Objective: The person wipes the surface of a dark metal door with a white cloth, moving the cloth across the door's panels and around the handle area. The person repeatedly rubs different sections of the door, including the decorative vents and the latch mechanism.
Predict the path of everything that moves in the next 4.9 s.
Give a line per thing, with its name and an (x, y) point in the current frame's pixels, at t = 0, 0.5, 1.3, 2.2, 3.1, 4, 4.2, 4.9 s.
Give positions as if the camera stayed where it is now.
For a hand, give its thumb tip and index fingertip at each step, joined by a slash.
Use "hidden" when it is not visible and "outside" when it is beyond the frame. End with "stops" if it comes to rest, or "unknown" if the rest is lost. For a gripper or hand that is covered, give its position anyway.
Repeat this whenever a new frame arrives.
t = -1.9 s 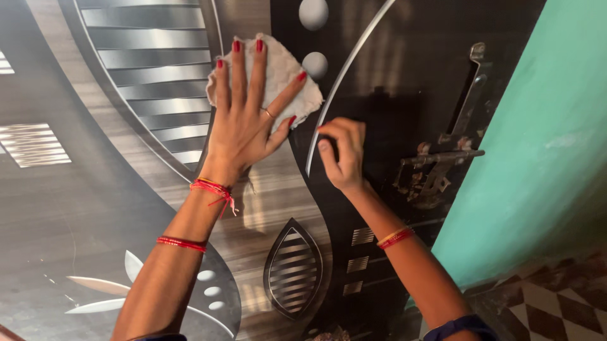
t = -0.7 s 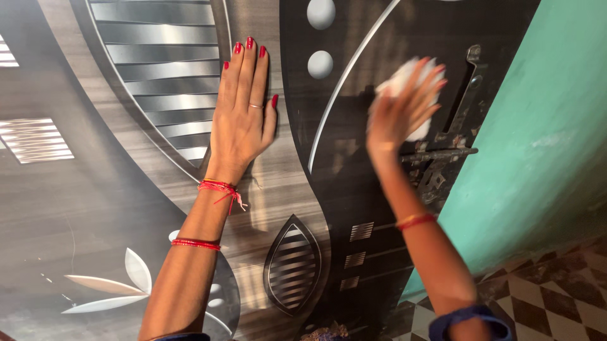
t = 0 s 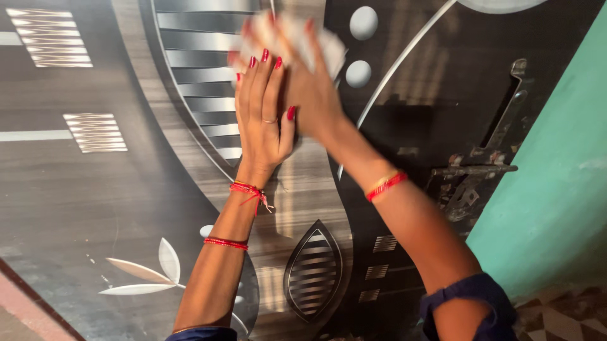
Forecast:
white cloth: (289, 52) (371, 59) (255, 76) (373, 52) (276, 118) (359, 104) (371, 86) (114, 26)
left hand: (291, 107)/(278, 65) (208, 122)/(193, 83) (200, 121)/(179, 82) (201, 115)/(200, 81) (210, 124)/(205, 88) (210, 126)/(203, 91) (211, 126)/(204, 91) (196, 130)/(182, 109)
right hand: (265, 87)/(257, 51) (318, 75)/(317, 36) (226, 110)/(204, 71) (335, 58)/(345, 13) (254, 145)/(233, 115) (322, 118)/(325, 82) (332, 96)/(345, 59) (112, 71)/(49, 28)

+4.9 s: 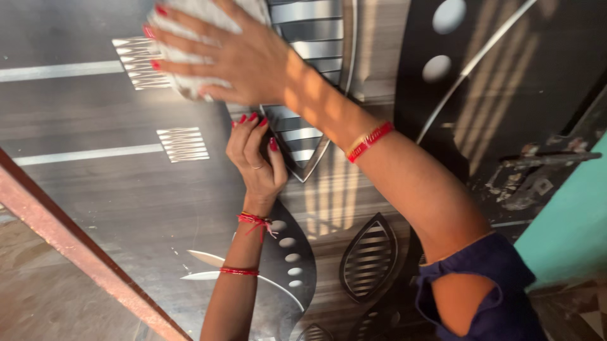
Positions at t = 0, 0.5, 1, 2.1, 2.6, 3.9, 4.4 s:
white cloth: (209, 47) (204, 85) (257, 155) (200, 16) (220, 150) (346, 155) (450, 173)
left hand: (272, 142)/(263, 124) (252, 149)/(232, 131) (275, 180)/(258, 155) (258, 33)/outside (251, 165)/(248, 125) (372, 182)/(373, 139) (441, 207)/(460, 181)
right hand: (202, 90)/(157, 56) (186, 128)/(143, 93) (243, 183)/(227, 145) (284, 149)/(268, 136) (296, 143)/(283, 128) (373, 160)/(366, 148) (457, 198)/(478, 171)

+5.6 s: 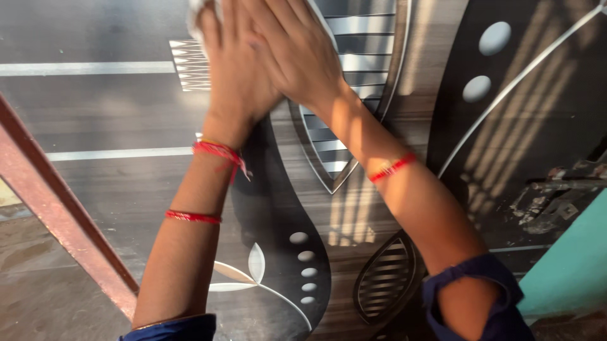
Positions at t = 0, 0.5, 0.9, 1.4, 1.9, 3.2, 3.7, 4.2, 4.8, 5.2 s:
white cloth: (249, 21) (196, 99) (266, 221) (319, 157) (449, 157) (450, 94) (349, 84) (245, 74) (288, 136) (359, 79)
left hand: (286, 51)/(263, 4) (239, 112)/(194, 75) (289, 218)/(261, 200) (347, 173)/(325, 140) (449, 177)/(457, 147) (456, 107)/(469, 65) unknown
right hand: (258, 47)/outside (189, 120)/(168, 82) (268, 241)/(248, 224) (332, 174)/(320, 152) (463, 172)/(479, 143) (456, 100)/(470, 60) unknown

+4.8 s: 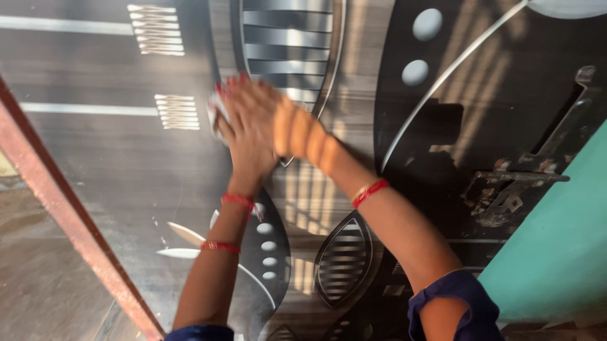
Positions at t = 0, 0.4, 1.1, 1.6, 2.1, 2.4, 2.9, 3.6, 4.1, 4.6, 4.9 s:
white cloth: (245, 109) (300, 56) (431, 22) (521, 74) (519, 96) (545, 47) (540, 42) (549, 111) outside (516, 75) (477, 117)
left hand: (286, 130)/(257, 95) (326, 84)/(313, 39) (439, 47)/(439, 20) (437, 91)/(467, 68) (444, 99)/(474, 74) (448, 98)/(489, 72) (441, 97)/(480, 70) (448, 123)/(478, 97) (444, 122)/(474, 98) (448, 124)/(478, 106) (449, 123)/(474, 105)
right hand: (251, 119)/(229, 91) (307, 73)/(305, 35) (437, 25)/(438, 20) (520, 76)/(561, 39) (464, 127)/(474, 94) (496, 54)/(532, 17) (499, 44)/(550, 13) (504, 101)/(556, 84) outside (476, 98)/(501, 64) (429, 138)/(467, 107)

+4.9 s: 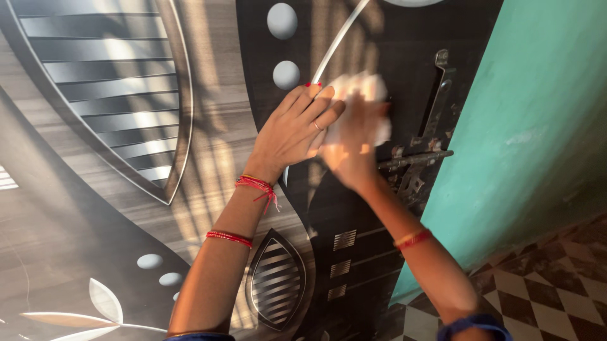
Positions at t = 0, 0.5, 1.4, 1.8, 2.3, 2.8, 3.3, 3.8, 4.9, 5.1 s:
white cloth: (355, 111) (354, 151) (408, 108) (364, 102) (367, 98) (288, 50) (312, 133) (299, 113) (269, 174) (201, 205)
left hand: (325, 123)/(339, 100) (323, 124)/(336, 101) (323, 125)/(336, 101) (325, 129)/(338, 104) (361, 136)/(390, 112) (312, 84)/(314, 38) (318, 168)/(334, 134) (310, 153)/(319, 109) (274, 210)/(279, 170) (237, 220)/(215, 189)
right hand: (320, 140)/(343, 103) (311, 164)/(354, 138) (380, 92)/(425, 79) (343, 126)/(338, 109) (366, 116)/(369, 91) (356, 120)/(356, 94) (365, 114)/(363, 91) (333, 136)/(322, 115) (279, 190)/(287, 176) (238, 205)/(225, 192)

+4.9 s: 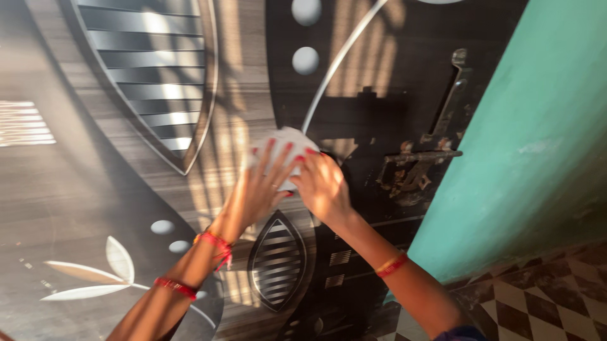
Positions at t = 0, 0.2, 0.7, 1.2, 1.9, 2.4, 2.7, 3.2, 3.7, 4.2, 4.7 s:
white cloth: (285, 161) (217, 183) (149, 209) (311, 212) (250, 207) (216, 198) (325, 185) (364, 185) (361, 186) (380, 193) (397, 205)
left hand: (285, 196)/(295, 158) (249, 202)/(232, 169) (201, 206)/(143, 205) (314, 232)/(319, 206) (260, 233)/(253, 204) (239, 217)/(228, 188) (321, 211)/(333, 186) (356, 206)/(373, 188) (357, 208)/(370, 183) (373, 218)/(386, 196) (388, 227)/(402, 213)
right hand: (293, 177)/(302, 164) (251, 187)/(240, 174) (169, 214)/(141, 201) (319, 216)/(325, 197) (246, 223)/(260, 193) (227, 204)/(228, 182) (326, 192)/(347, 177) (349, 196)/(383, 188) (353, 198)/(380, 181) (379, 210)/(396, 191) (382, 216)/(400, 206)

